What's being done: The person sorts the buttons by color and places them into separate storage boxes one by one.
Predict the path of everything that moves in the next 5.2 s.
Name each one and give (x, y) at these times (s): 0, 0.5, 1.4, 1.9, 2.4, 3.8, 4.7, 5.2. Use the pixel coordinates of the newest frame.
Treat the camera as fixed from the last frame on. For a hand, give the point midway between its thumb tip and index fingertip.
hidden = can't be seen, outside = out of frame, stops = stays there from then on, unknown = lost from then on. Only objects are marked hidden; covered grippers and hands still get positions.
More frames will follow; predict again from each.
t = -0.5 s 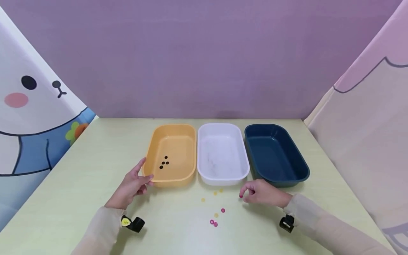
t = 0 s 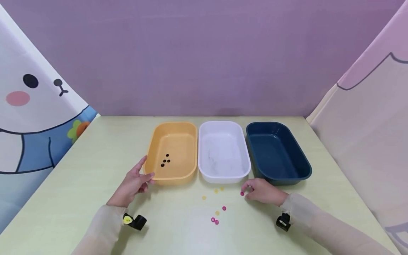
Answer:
pink button: (242, 193) (242, 193) (230, 207) (230, 207) (225, 212) (228, 189) (217, 157) (210, 142)
right hand: (242, 197) (240, 197) (243, 195) (233, 207) (224, 212) (228, 190) (217, 158) (210, 144)

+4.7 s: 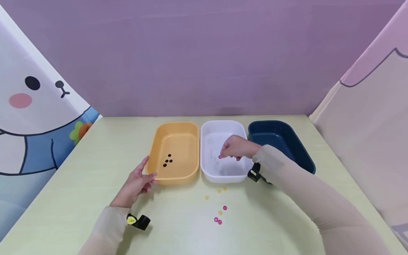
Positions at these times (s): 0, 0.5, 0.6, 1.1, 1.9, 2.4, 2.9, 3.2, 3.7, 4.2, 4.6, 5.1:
pink button: (220, 157) (212, 142) (211, 141) (212, 147) (211, 153) stops
right hand: (220, 158) (213, 144) (212, 143) (213, 148) (209, 146) (209, 184) (223, 207) (222, 208) (224, 209) stops

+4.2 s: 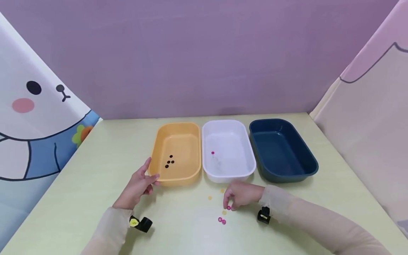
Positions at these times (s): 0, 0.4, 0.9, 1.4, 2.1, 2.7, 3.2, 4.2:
pink button: (229, 208) (229, 208) (230, 207) (233, 207) (237, 205) (234, 177) (226, 152) (221, 147)
right hand: (228, 210) (229, 210) (230, 211) (233, 209) (238, 204) (234, 176) (224, 152) (221, 146)

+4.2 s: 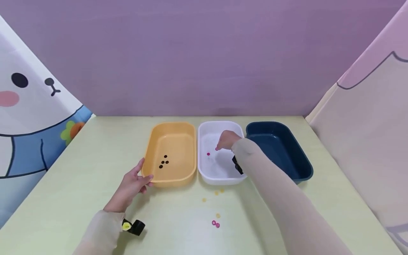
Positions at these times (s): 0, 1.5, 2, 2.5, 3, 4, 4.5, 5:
right hand: (216, 148) (213, 158) (215, 182) (216, 193) (213, 201) (214, 227) stops

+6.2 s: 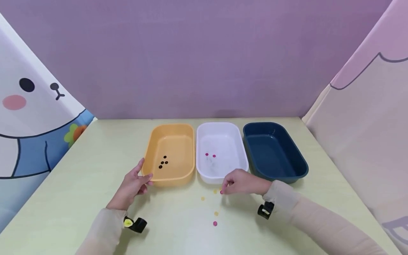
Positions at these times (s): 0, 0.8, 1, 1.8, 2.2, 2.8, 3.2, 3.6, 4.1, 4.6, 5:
pink button: (222, 192) (223, 147) (220, 142) (216, 144) (216, 147) (217, 151) stops
right hand: (221, 194) (221, 150) (219, 143) (215, 145) (216, 149) (220, 152) (221, 152) (216, 151) (208, 172) (212, 218) (217, 226)

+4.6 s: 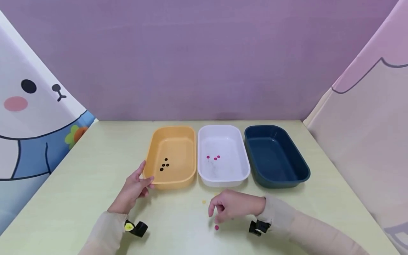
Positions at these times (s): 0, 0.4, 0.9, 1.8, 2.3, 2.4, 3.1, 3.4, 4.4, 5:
pink button: (217, 227) (217, 227) (217, 230) (220, 199) (221, 183) (223, 175) (214, 150) (213, 154) (214, 162) (216, 164)
right hand: (213, 222) (217, 230) (217, 232) (219, 227) (220, 185) (222, 175) (212, 149) (213, 155) (214, 164) (217, 163)

